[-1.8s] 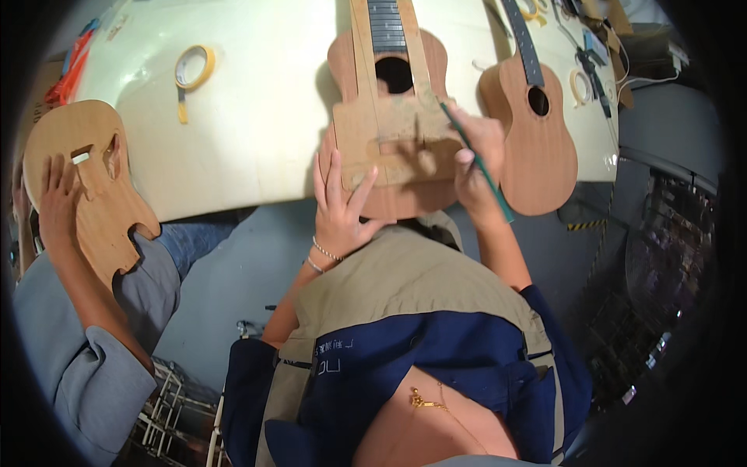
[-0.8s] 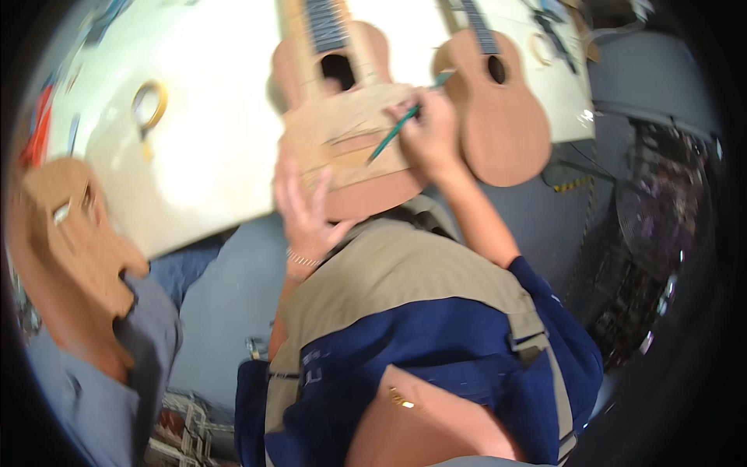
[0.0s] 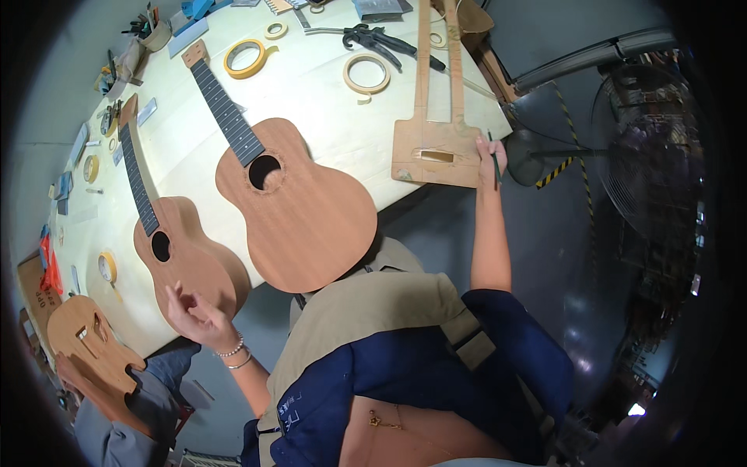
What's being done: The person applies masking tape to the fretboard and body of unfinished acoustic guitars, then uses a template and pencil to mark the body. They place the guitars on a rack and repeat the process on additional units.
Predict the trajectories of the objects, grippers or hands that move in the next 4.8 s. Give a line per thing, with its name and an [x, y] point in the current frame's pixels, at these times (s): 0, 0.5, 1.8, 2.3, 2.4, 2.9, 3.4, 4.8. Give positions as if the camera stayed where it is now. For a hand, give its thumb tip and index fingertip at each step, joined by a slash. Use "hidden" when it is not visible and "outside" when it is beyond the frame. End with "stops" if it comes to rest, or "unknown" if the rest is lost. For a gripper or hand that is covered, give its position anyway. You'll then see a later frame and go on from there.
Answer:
unfinished small wooden guitar: [284, 201] [284, 201] [284, 201] [284, 201] [284, 201] [288, 203] [307, 185] [284, 194]
green pencil: [494, 161] [437, 127] [424, 118] stops
cream masking tape roll: [366, 75] [366, 75] [369, 180] [369, 183] [370, 183] [376, 178] [394, 156] [378, 258]
left hand: [193, 295]/[167, 286] [243, 283]/[221, 269] [296, 253]/[287, 257] [295, 240]/[287, 245] [293, 240]/[282, 243] [272, 277]/[258, 270] [228, 166]/[229, 157] [330, 221]/[322, 222]
right hand: [479, 139]/[488, 151] [430, 91]/[429, 85] [347, 197]/[336, 174] [346, 194]/[329, 183] [346, 193]/[330, 184] [352, 191]/[337, 184] [372, 166]/[362, 159] [332, 279]/[325, 275]

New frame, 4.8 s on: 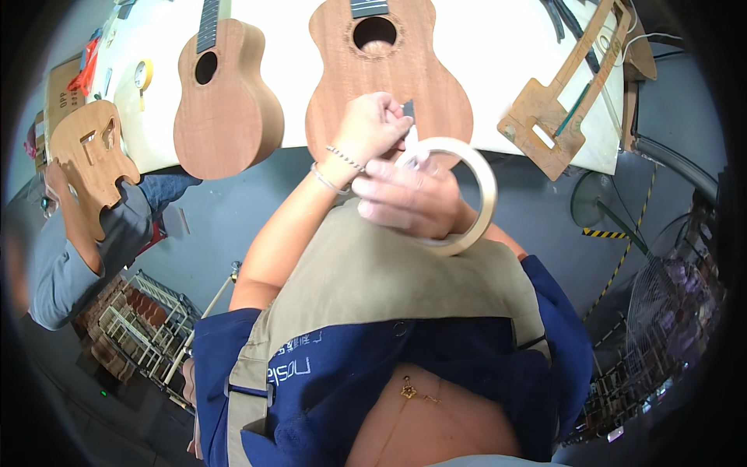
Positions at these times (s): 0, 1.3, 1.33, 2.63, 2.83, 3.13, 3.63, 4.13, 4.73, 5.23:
unfinished small wooden guitar: [216, 96] [216, 96] [216, 96] [216, 96] [216, 96] [216, 96] [216, 96] [200, 99] [157, 123] [160, 121]
unfinished small wooden guitar: [379, 72] [379, 72] [379, 72] [379, 72] [379, 72] [379, 72] [379, 72] [368, 55] outside outside
cream masking tape roll: [444, 196] [250, 108] [250, 109] [265, 105] [268, 105] [252, 114] [523, 5] [521, 8] stops
small white-handled knife: [410, 123] [163, 108] [163, 108] [212, 129] [234, 134] [241, 139] [179, 57] stops
left hand: [410, 125]/[402, 121] [214, 119]/[207, 120] [215, 119]/[208, 120] [206, 118]/[208, 115] [234, 120]/[234, 123] [239, 119]/[234, 122] [181, 47]/[179, 45] [204, 11]/outside [197, 120]/[213, 97] [235, 102]/[230, 84]
right hand: [380, 184]/[375, 176] [262, 103]/[246, 82] [263, 102]/[246, 82] [260, 103]/[251, 93] [261, 108]/[250, 95] [236, 124]/[226, 112] [521, 22]/[527, 6] outside outside outside

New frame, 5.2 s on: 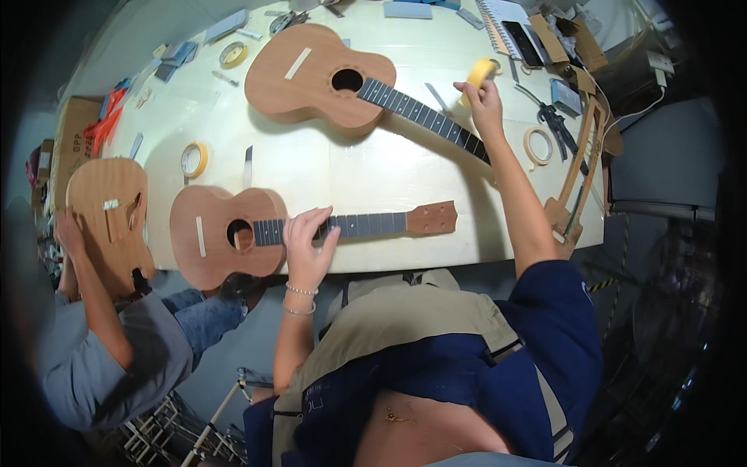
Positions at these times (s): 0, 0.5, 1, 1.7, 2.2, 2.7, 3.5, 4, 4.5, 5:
wide yellow tape roll: [479, 79] [426, 195] [407, 206] [477, 214] [479, 216] [470, 217] [466, 209] [464, 208] [447, 252] [420, 216]
small white-handled knife: [249, 165] [249, 165] [249, 165] [249, 165] [249, 165] [249, 165] [257, 150] [397, 217] [397, 214] [391, 222]
left hand: [336, 230]/[331, 211] [380, 206]/[383, 201] [372, 217]/[370, 214] [256, 226]/[247, 223] [255, 227]/[231, 219] [328, 247]/[298, 217] [266, 157]/[261, 156] [401, 226]/[389, 203] [399, 227]/[391, 204] [376, 230]/[374, 230]
right hand: [464, 91]/[468, 86] [398, 209]/[413, 183] [385, 225]/[396, 200] [447, 208]/[492, 181] [450, 210]/[493, 187] [441, 211]/[479, 187] [434, 199]/[445, 182] [428, 200]/[438, 183] [398, 255]/[395, 238] [444, 225]/[446, 189]

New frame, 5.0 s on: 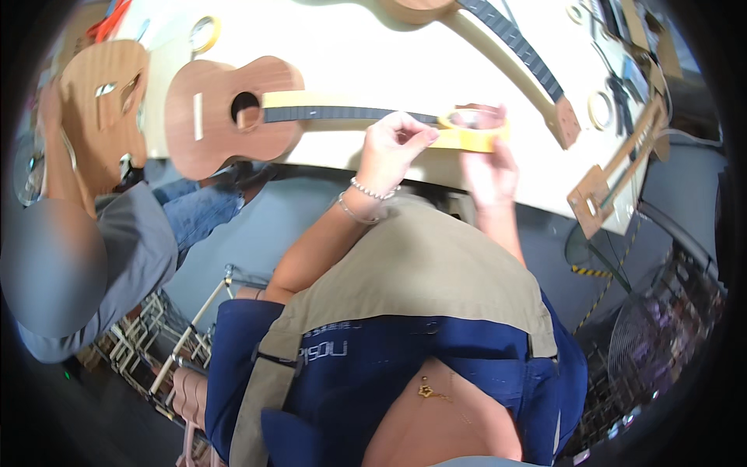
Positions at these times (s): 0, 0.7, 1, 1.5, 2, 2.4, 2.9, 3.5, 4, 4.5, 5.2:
wide yellow tape roll: [473, 128] [537, 146] [534, 141] [521, 138] [521, 135] [519, 135] [533, 170] [564, 124] [599, 162] [595, 166] [586, 158]
small white-handled knife: [431, 127] [418, 136] [418, 136] [418, 136] [416, 154] [437, 120] [444, 115] [443, 56] stops
left hand: [417, 129]/[414, 128] [270, 109]/[264, 105] [264, 113]/[245, 103] [336, 143]/[303, 101] [411, 152]/[411, 143] [442, 133]/[431, 99] [443, 122]/[437, 85] [523, 81]/[518, 80] outside outside [521, 124]/[541, 83]
right hand: [500, 146]/[509, 109] [498, 125]/[550, 104] [503, 123]/[551, 111] [487, 117]/[533, 102] [491, 116]/[507, 102] [486, 117]/[497, 101] [486, 161]/[491, 138] [581, 147]/[590, 131] [578, 130]/[613, 145] [581, 137]/[607, 158] [572, 130]/[597, 145]

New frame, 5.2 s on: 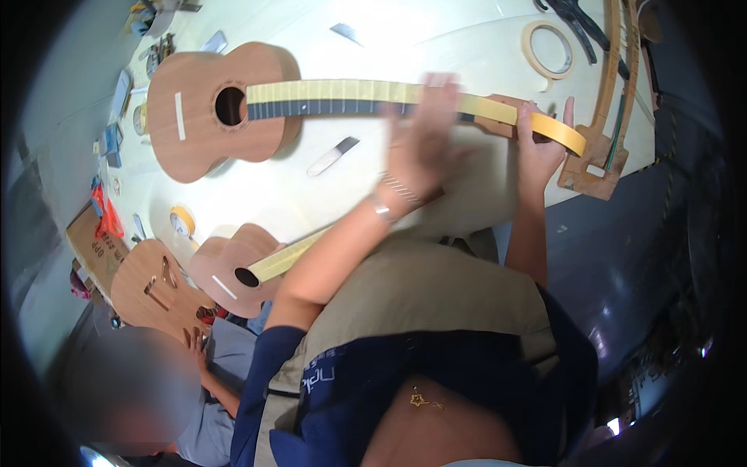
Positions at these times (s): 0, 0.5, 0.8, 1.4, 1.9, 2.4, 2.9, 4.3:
wide yellow tape roll: [558, 132] [555, 133] [556, 135] [555, 171] [484, 137] [577, 139] [572, 144] [554, 135]
small white-handled knife: [333, 155] [367, 152] [465, 124] hidden hidden [390, 140] [390, 140] [436, 135]
left hand: [455, 152]/[446, 94] [368, 153]/[357, 151] [465, 131]/[452, 90] [445, 134]/[449, 101] [385, 139]/[380, 139] [262, 94]/[256, 88] [258, 94]/[234, 76] [441, 137]/[432, 129]
right hand: [523, 110]/[568, 100] [521, 109]/[535, 95] [517, 111]/[517, 100] [489, 155]/[505, 143] [531, 158]/[537, 113] [537, 115]/[590, 95] [538, 118]/[592, 112] [519, 110]/[529, 95]

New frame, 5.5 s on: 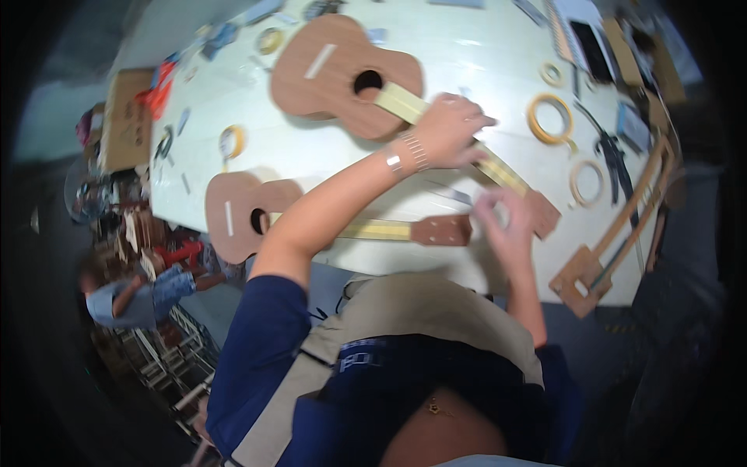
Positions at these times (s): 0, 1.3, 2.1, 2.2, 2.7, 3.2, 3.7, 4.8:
unfinished small wooden guitar: [251, 218] [202, 288] [256, 251] [252, 257] [253, 360] [253, 358] [244, 347] [255, 359]
unfinished small wooden guitar: [350, 78] [261, 210] [240, 284] [241, 292] [276, 376] [260, 377] [238, 337] [246, 354]
left hand: [472, 156]/[473, 134] [99, 213]/[93, 192] [110, 389]/[86, 337] [114, 396]/[91, 347] [214, 396]/[208, 398] [229, 388]/[226, 391] [237, 355]/[239, 355] [253, 377]/[256, 378]
right hand: [475, 206]/[481, 198] [68, 209]/[65, 195] [157, 300]/[125, 261] [157, 313]/[126, 274] [241, 386]/[226, 380] [250, 379]/[241, 378] [234, 322]/[225, 315] [247, 324]/[245, 316]

